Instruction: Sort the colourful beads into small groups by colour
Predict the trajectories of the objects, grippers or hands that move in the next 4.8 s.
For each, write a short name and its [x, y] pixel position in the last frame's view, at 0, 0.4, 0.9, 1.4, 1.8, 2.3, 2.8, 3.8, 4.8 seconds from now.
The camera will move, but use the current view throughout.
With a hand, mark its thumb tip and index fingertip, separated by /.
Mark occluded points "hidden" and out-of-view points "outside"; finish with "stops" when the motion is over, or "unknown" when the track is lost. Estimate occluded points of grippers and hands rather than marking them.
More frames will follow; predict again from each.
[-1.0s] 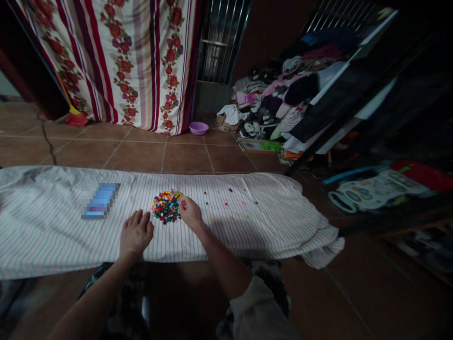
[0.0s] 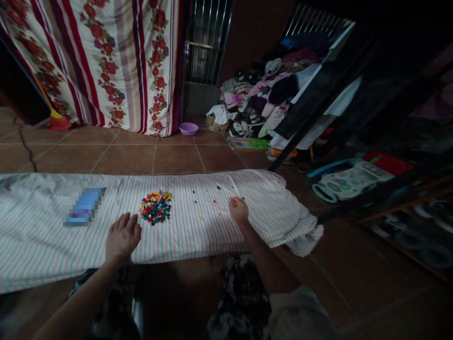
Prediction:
right hand: [232, 202]/[229, 200] [238, 201]/[236, 198] [236, 201]/[232, 198] [238, 202]/[233, 198] [242, 205]/[236, 201] [221, 207]/[216, 204] [185, 219]/[178, 219] [169, 221]/[168, 221] [177, 211]/[176, 211]

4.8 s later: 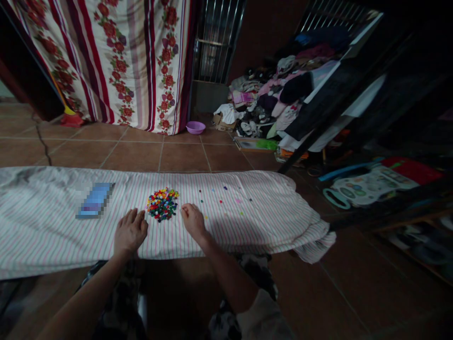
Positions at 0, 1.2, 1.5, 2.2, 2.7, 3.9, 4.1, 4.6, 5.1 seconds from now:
right hand: [183, 210]/[182, 210] [203, 193]/[199, 189] [204, 191]/[200, 187] [179, 193]/[173, 190] [174, 202]/[165, 196] [168, 211]/[162, 205] [170, 207]/[166, 201] [168, 200]/[164, 196] [166, 198]/[166, 198]

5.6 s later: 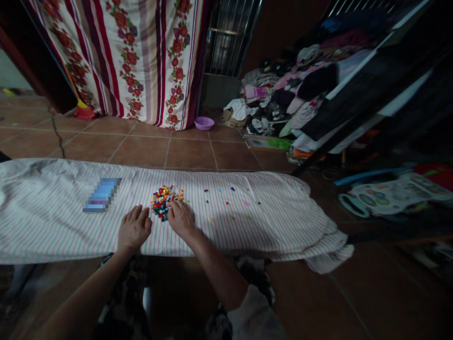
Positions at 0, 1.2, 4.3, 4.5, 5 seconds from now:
right hand: [172, 209]/[167, 206] [265, 220]/[260, 216] [250, 249]/[246, 243] [244, 243]/[239, 238] [195, 208]/[190, 203]

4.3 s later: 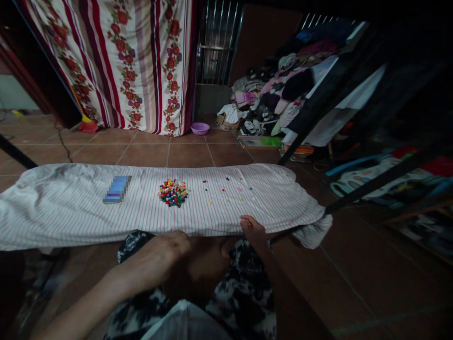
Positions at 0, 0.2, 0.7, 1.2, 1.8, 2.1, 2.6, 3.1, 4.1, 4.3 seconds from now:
light green bead: hidden hidden hidden [189, 194] [240, 193] [243, 202] stops
right hand: [243, 221]/[240, 219] [238, 217]/[234, 215] [196, 195]/[192, 192] [191, 192]/[189, 193] [241, 194]/[236, 192] [245, 203]/[240, 201] [244, 204]/[239, 203] [243, 203]/[240, 201] [205, 192]/[201, 192] [194, 194]/[190, 193]

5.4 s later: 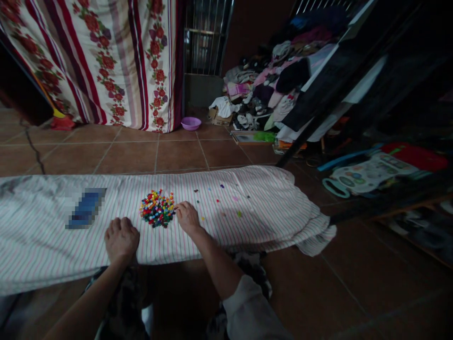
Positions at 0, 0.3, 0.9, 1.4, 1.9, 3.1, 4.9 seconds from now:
maroon bead: hidden [175, 210] [175, 211] [193, 191] stops
right hand: [178, 210]/[173, 209] [178, 210]/[174, 210] [180, 211]/[176, 210] [195, 193]/[192, 191] [199, 188]/[196, 188] [177, 201]/[175, 201] unknown

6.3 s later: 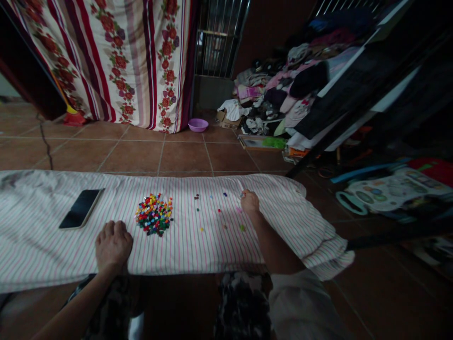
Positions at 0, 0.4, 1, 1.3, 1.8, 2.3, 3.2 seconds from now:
right hand: [247, 198]/[243, 193] [235, 194]/[232, 190] [174, 218]/[169, 217] [171, 218]/[166, 217] [170, 217]/[166, 215] [167, 218]/[165, 214] [163, 217]/[163, 216]

